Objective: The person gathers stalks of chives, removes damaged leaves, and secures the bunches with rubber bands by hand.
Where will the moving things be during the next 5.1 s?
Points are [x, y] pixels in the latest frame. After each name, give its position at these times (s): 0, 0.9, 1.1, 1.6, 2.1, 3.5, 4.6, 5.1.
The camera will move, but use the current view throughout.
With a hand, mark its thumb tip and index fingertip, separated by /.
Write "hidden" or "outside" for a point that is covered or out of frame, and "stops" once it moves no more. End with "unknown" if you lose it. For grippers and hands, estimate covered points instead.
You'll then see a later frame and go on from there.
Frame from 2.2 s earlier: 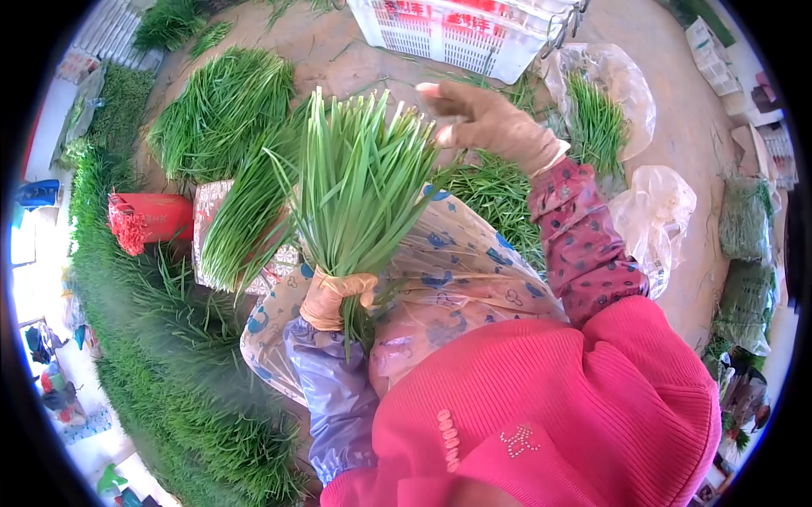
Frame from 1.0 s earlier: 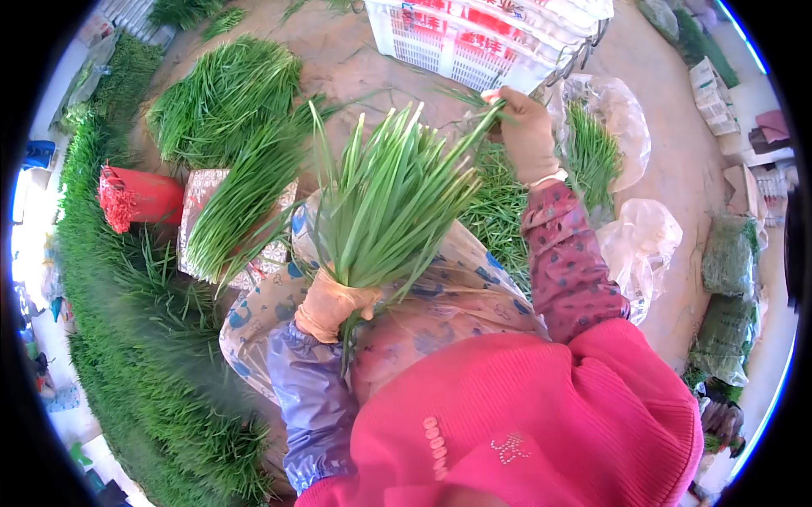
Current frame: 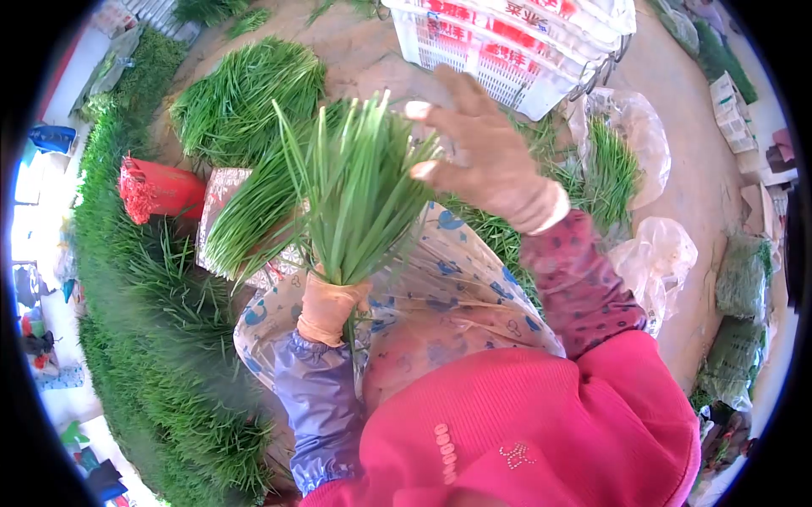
bunch of green chives: [355, 196] [386, 210] [380, 214] [401, 234] [420, 235] [412, 269] [424, 264] [416, 259]
left hand: [370, 281]/[365, 264] [358, 279]/[358, 243] [331, 274]/[339, 221] [344, 265]/[378, 222] [353, 271]/[387, 233] [365, 279]/[407, 250] [367, 285]/[400, 258] [347, 292]/[357, 250]
right hand: [427, 152]/[424, 111] [422, 182]/[415, 171] [495, 140]/[484, 141] [406, 206]/[423, 187] [520, 128]/[514, 129] [451, 140]/[425, 120] [397, 198]/[386, 197] [461, 199]/[450, 191]

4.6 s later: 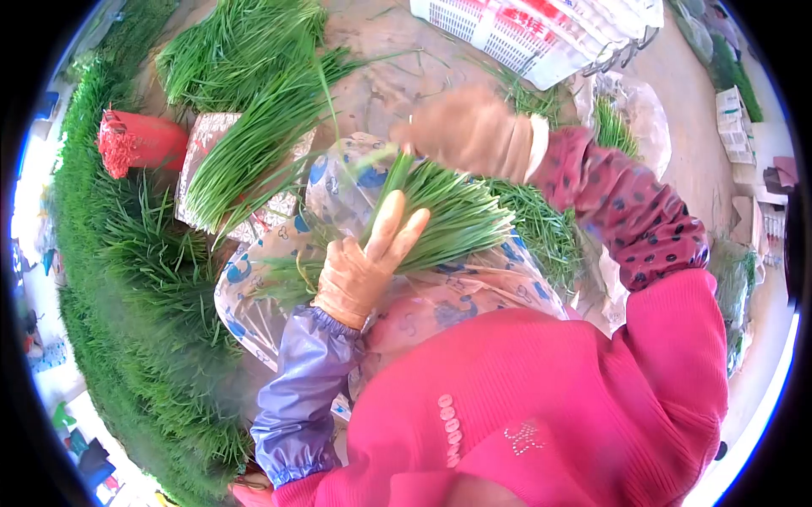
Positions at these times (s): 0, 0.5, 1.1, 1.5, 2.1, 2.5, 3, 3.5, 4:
bunch of green chives: [438, 218] [423, 213] [425, 215] [423, 213] [420, 210] [417, 218] [426, 210] [412, 216] [401, 178]
left hand: [371, 238]/[411, 209] [344, 246]/[359, 200] [349, 248]/[368, 200] [348, 244]/[365, 197] [345, 245]/[359, 198] [343, 249]/[364, 190] [351, 251]/[366, 191] [350, 236]/[368, 190] [364, 249]/[363, 230]
right hand: [420, 141]/[406, 139] [480, 153]/[466, 143] [448, 124]/[437, 120] [413, 146]/[406, 144] [482, 104]/[478, 102] [443, 189]/[435, 181] [465, 156]/[453, 142] [430, 176]/[436, 178] [511, 123]/[498, 89]

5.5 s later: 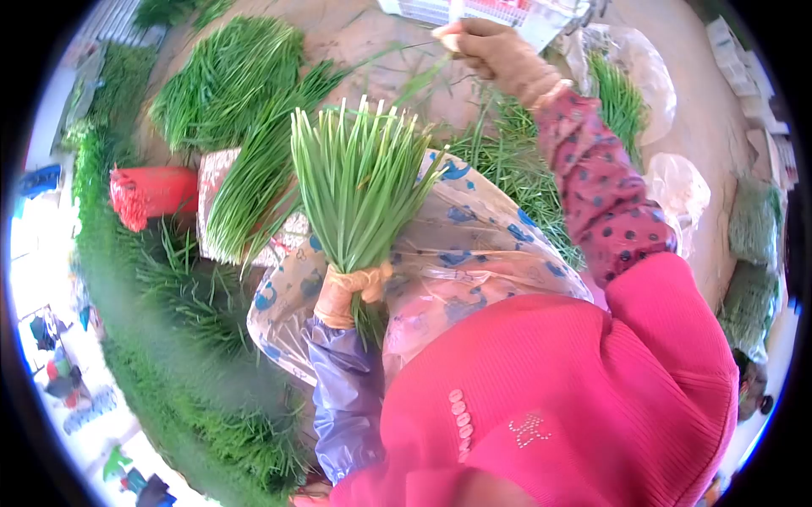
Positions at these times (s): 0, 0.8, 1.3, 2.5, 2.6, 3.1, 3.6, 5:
bunch of green chives: [359, 190] [338, 188] [356, 188] [389, 194] [390, 192] [395, 197] [384, 192] [356, 193]
left hand: [371, 281]/[377, 247] [382, 264]/[379, 239] [379, 265]/[376, 243] [389, 275]/[386, 258] [391, 274]/[388, 256] [392, 275]/[388, 256] [385, 277]/[384, 255] [365, 270]/[374, 250]
right hand: [449, 41]/[437, 37] [375, 181]/[385, 165] [433, 144]/[440, 136] [441, 150]/[433, 137] [461, 123]/[446, 120] [418, 122]/[404, 109] [514, 84]/[518, 65] [411, 119]/[404, 113]

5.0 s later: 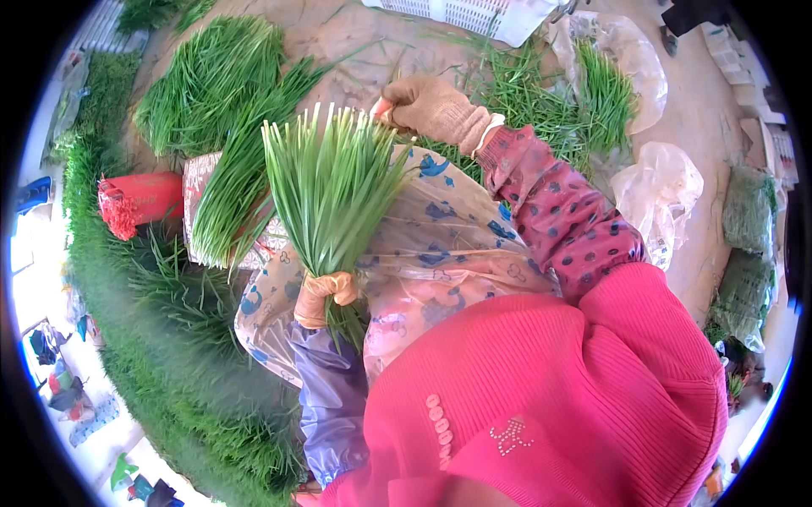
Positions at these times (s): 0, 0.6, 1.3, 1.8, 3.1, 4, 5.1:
bunch of green chives: [330, 196] [343, 195] [304, 174] [380, 175] [369, 231] [364, 224] [370, 199]
left hand: [342, 274]/[352, 253] [355, 281]/[359, 252] [332, 268]/[339, 236] [375, 263]/[353, 217] [342, 244]/[338, 231] [313, 313]/[295, 262] [416, 201]/[339, 164]
right hand: [383, 117]/[377, 111] [373, 132]/[371, 111] [390, 187]/[348, 172] [420, 117]/[366, 114] [364, 147]/[353, 151] [369, 148]/[347, 135] [361, 156]/[349, 122]

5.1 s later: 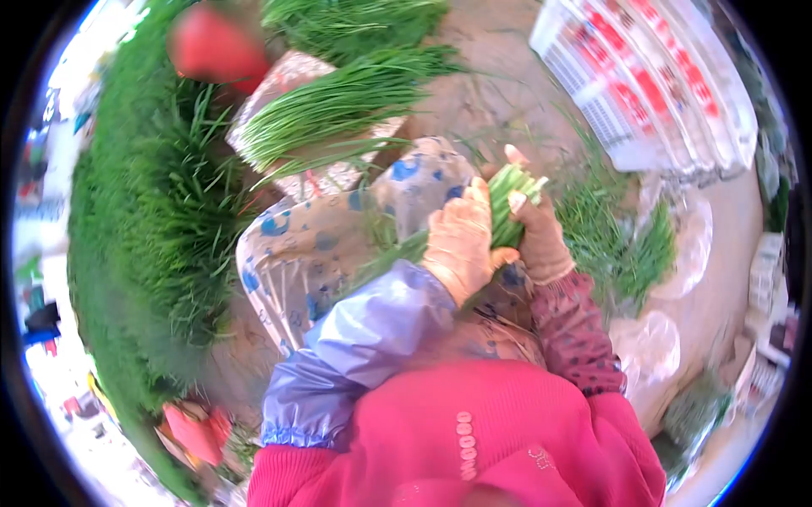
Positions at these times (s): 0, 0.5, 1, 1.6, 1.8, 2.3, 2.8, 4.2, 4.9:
bunch of green chives: [482, 228] [496, 218] [674, 116] [411, 296] [407, 319] [267, 235] [239, 248] [309, 133] [332, 93]
left hand: [511, 255]/[475, 179] [450, 235]/[346, 142] [338, 254]/[304, 145] [363, 253]/[443, 208] [354, 293]/[443, 219] [172, 200]/[175, 152] [215, 217]/[199, 196] [212, 347]/[213, 333] [253, 387]/[251, 378]
right hand: [512, 195]/[510, 153] [572, 135]/[578, 116] unknown

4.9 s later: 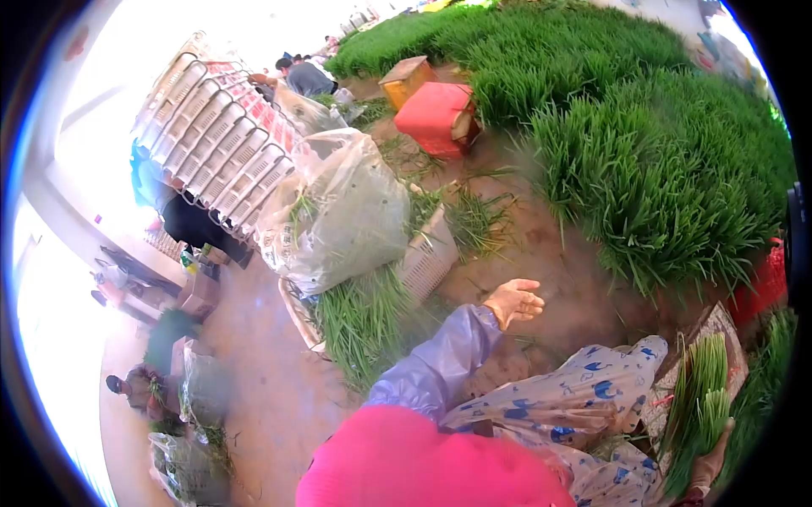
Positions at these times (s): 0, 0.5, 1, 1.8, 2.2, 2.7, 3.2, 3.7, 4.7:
bunch of green chives: [702, 431] [713, 404] [715, 382] [707, 399] [709, 398] [709, 408] [700, 415] [695, 419] hidden
loose bundle of green chives: [700, 374] [700, 374] [700, 374] [679, 403] [687, 402] [686, 411] [676, 417] [671, 418] hidden
left hand: [533, 293]/[536, 286] [632, 331]/[649, 311] [663, 346]/[666, 344] [681, 365]/[677, 364] [690, 354]/[715, 349] [701, 369]/[724, 370] [701, 365]/[719, 367] [693, 366]/[716, 368] [710, 401]/[720, 392]
right hand: [711, 455]/[731, 424] [718, 434]/[742, 399] [713, 393]/[732, 365] [690, 392]/[719, 372] [699, 393]/[721, 369] [702, 394]/[725, 375] unknown

